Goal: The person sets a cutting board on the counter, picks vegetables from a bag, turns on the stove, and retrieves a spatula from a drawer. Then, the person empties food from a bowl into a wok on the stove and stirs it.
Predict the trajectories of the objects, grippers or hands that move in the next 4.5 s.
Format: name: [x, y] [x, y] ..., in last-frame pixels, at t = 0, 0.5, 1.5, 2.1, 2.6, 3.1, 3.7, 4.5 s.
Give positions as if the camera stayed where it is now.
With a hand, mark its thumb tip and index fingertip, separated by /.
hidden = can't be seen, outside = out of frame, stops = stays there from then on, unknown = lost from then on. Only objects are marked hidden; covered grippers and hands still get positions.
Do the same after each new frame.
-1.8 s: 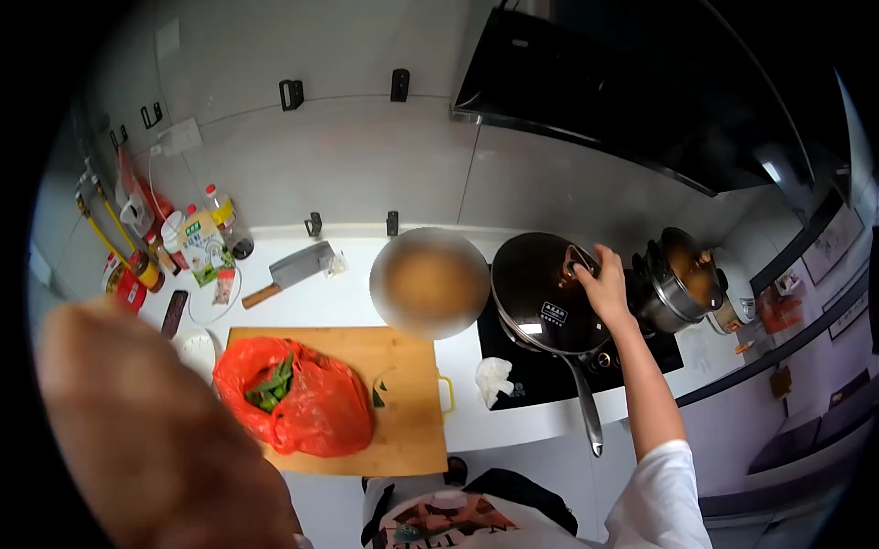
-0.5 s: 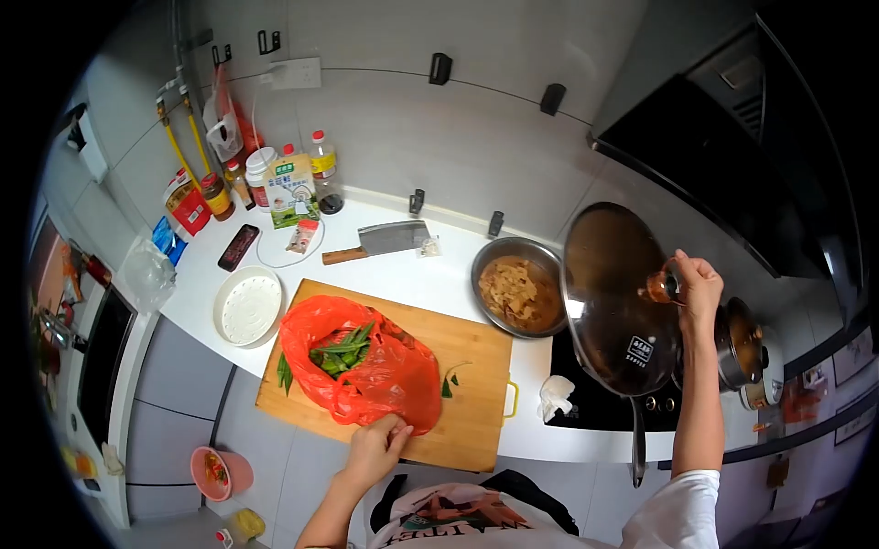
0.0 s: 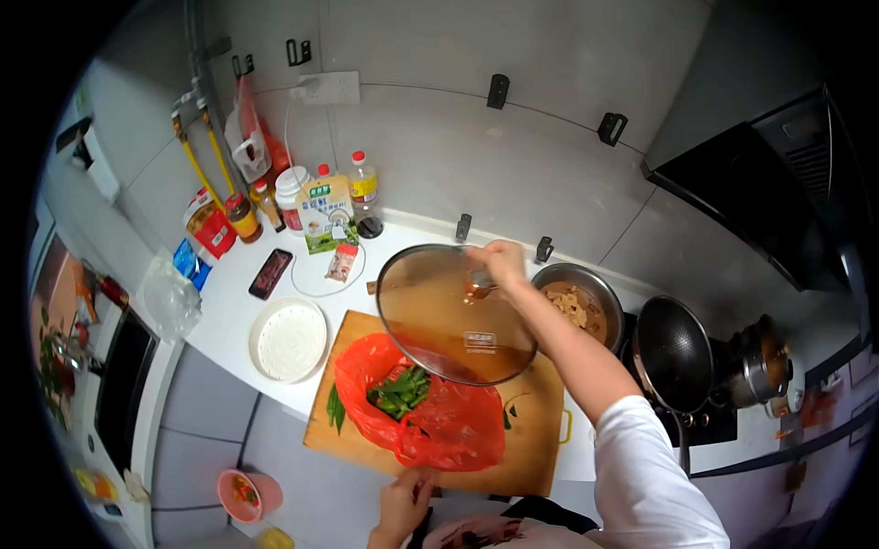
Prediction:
glass wok lid: [456, 314] [439, 294] [449, 288] stops
left hand: [433, 483]/[426, 485] [408, 473]/[404, 474] [487, 464]/[480, 464] [594, 494]/[589, 492] [625, 499]/[618, 498] [632, 496]/[624, 494] [634, 508]/[625, 504] [695, 462]/[681, 450]
right hand: [467, 250]/[480, 261] [442, 245]/[449, 253] [531, 388]/[537, 382] [704, 457]/[707, 447] [681, 423]/[689, 424] [679, 418]/[687, 421] stops

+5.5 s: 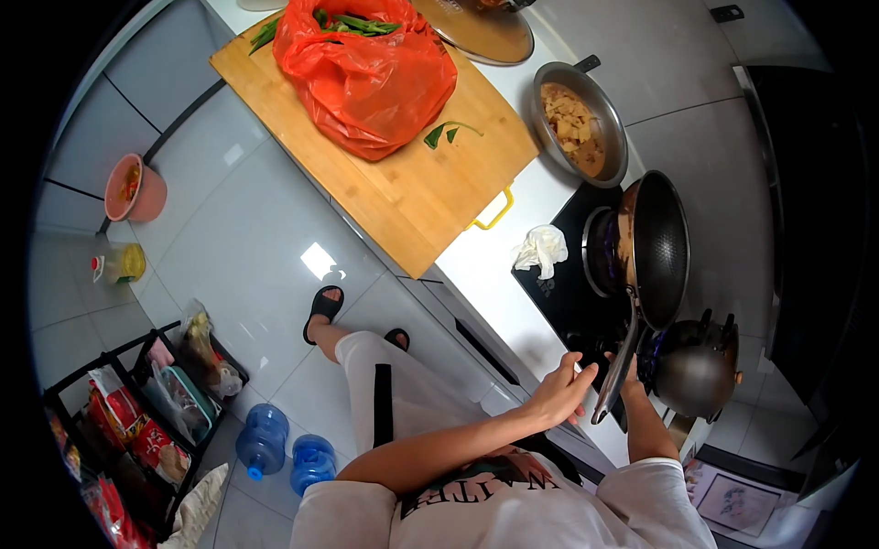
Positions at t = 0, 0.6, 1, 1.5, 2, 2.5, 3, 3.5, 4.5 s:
left hand: [595, 366]/[578, 360] [584, 364]/[567, 358] [570, 354]/[554, 349] [567, 358]/[553, 353] unknown
right hand: [608, 351]/[610, 350] [608, 352]/[609, 349] [607, 345]/[613, 345] [610, 350]/[612, 355] [614, 347]/[611, 355] [605, 349]/[611, 350] [666, 355]/[667, 352] [721, 257]/[717, 235] [687, 374]/[686, 325]

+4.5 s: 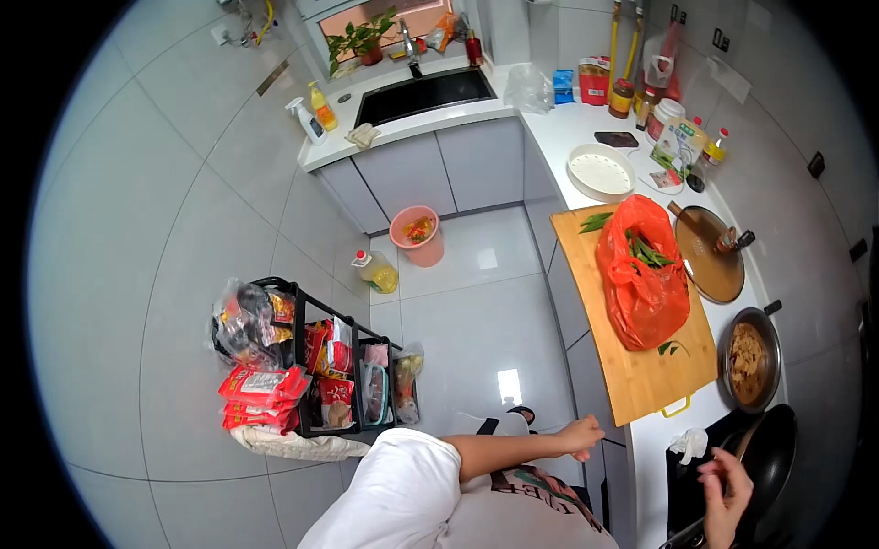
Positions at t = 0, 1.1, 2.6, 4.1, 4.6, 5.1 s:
wooden spatula: hidden hidden [590, 547] outside outside outside
utensil drawer with gray front: hidden [619, 535] outside outside outside hidden
left hand: [603, 433]/[597, 429] [548, 486]/[541, 482] [553, 494]/[539, 499] [575, 488]/[567, 493] [686, 437]/[680, 440] [733, 378]/[728, 381]
right hand: [714, 472]/[719, 450] outside/[636, 537] outside outside outside outside

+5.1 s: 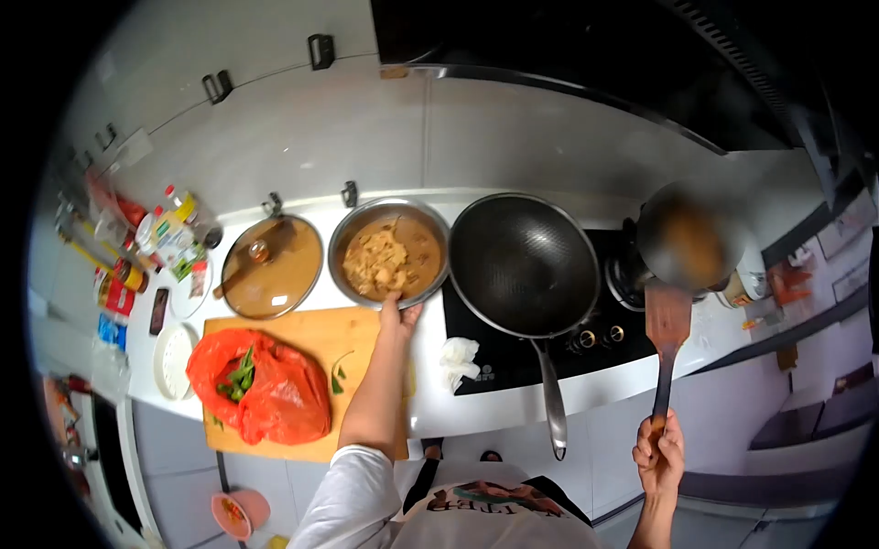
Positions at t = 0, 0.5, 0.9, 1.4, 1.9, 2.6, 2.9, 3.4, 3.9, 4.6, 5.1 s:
steel bowl: [389, 253] [386, 251] [383, 248] [384, 250] [380, 248] [372, 266] [363, 281] [377, 298] [469, 279] [503, 266] [507, 257]
wooden spatula: [666, 354] hidden hidden hidden hidden hidden [844, 330] [565, 325] [554, 341] [527, 318] [530, 275]
left hand: [397, 288]/[402, 289] [384, 293]/[389, 286] [376, 290]/[384, 285] [376, 293]/[383, 289] [373, 283]/[384, 277] [366, 309]/[378, 300] [358, 336]/[365, 330] [359, 361]/[363, 353] [439, 336]/[442, 331] [485, 308]/[467, 301] [485, 286]/[485, 292]

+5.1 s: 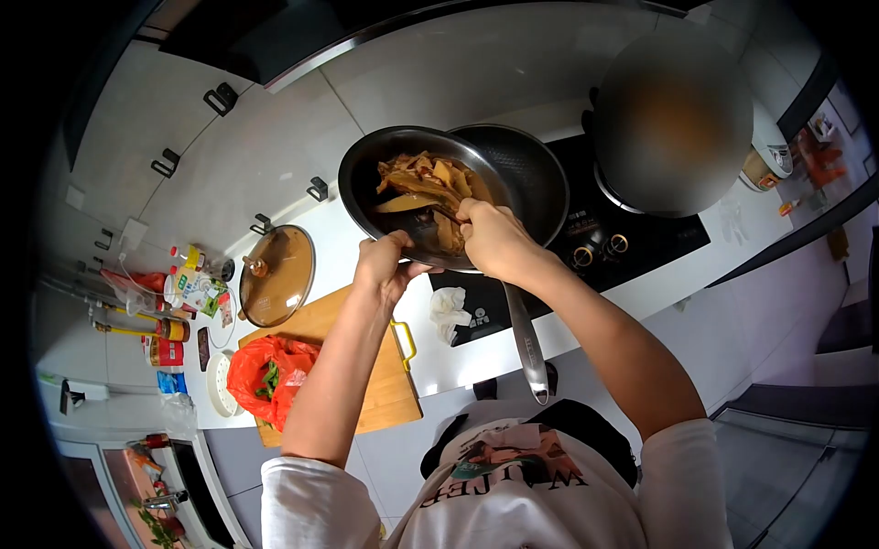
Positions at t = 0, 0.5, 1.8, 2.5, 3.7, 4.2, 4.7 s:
steel bowl: [426, 199] [423, 185] [416, 143] [448, 131] [406, 129] [398, 138] [437, 138]
wooden spatula: [442, 210] [479, 198] [522, 205] [526, 223] [479, 146] [460, 206] [487, 174]
left hand: [405, 236]/[413, 241] [395, 214]/[401, 221] [372, 197]/[346, 156] [389, 189]/[367, 140] [374, 196]/[344, 157] [371, 208]/[339, 163] [380, 204]/[354, 156]
right hand: [467, 225]/[465, 217] [497, 213]/[493, 208] [548, 205]/[548, 210] [542, 220]/[529, 230] [507, 174]/[502, 152] [489, 212]/[475, 197] [532, 194]/[517, 175]

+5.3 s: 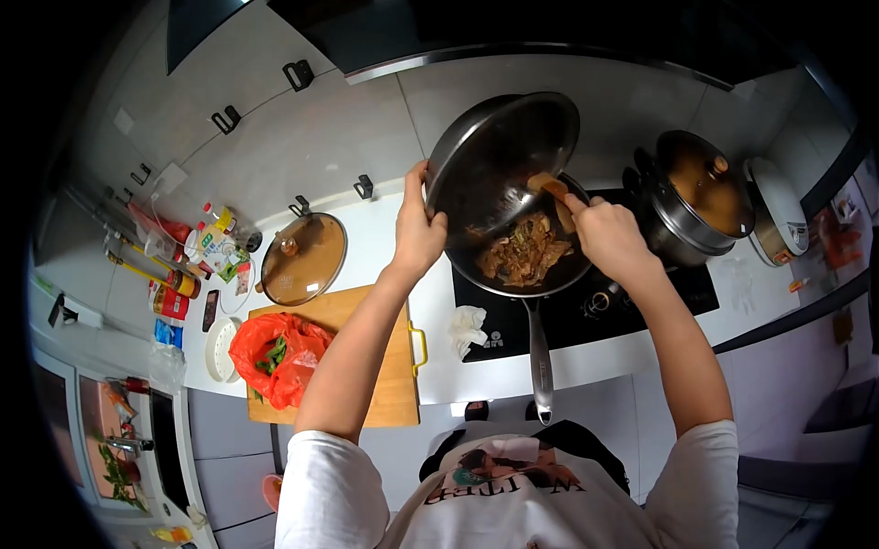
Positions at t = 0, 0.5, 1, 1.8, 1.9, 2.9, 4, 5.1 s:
steel bowl: [503, 166] [502, 175] [494, 170] [477, 157] [481, 162] [474, 152] [488, 155] [380, 165]
wooden spatula: [563, 198] [548, 211] [550, 249] [506, 188] [492, 186] [531, 225] [566, 234] [540, 211]
left hand: [437, 214]/[426, 162] [435, 219]/[430, 167] [425, 221]/[423, 165] [420, 213]/[402, 169] [422, 217]/[406, 173] [416, 212]/[395, 160] [425, 217]/[411, 160] [365, 226]/[328, 202]
right hand: [583, 217]/[576, 197] [578, 237]/[569, 218] [576, 265]/[577, 267] [542, 229]/[536, 206] [528, 229]/[522, 204] [575, 258]/[563, 232] [597, 261]/[593, 254] [555, 221]/[555, 221]

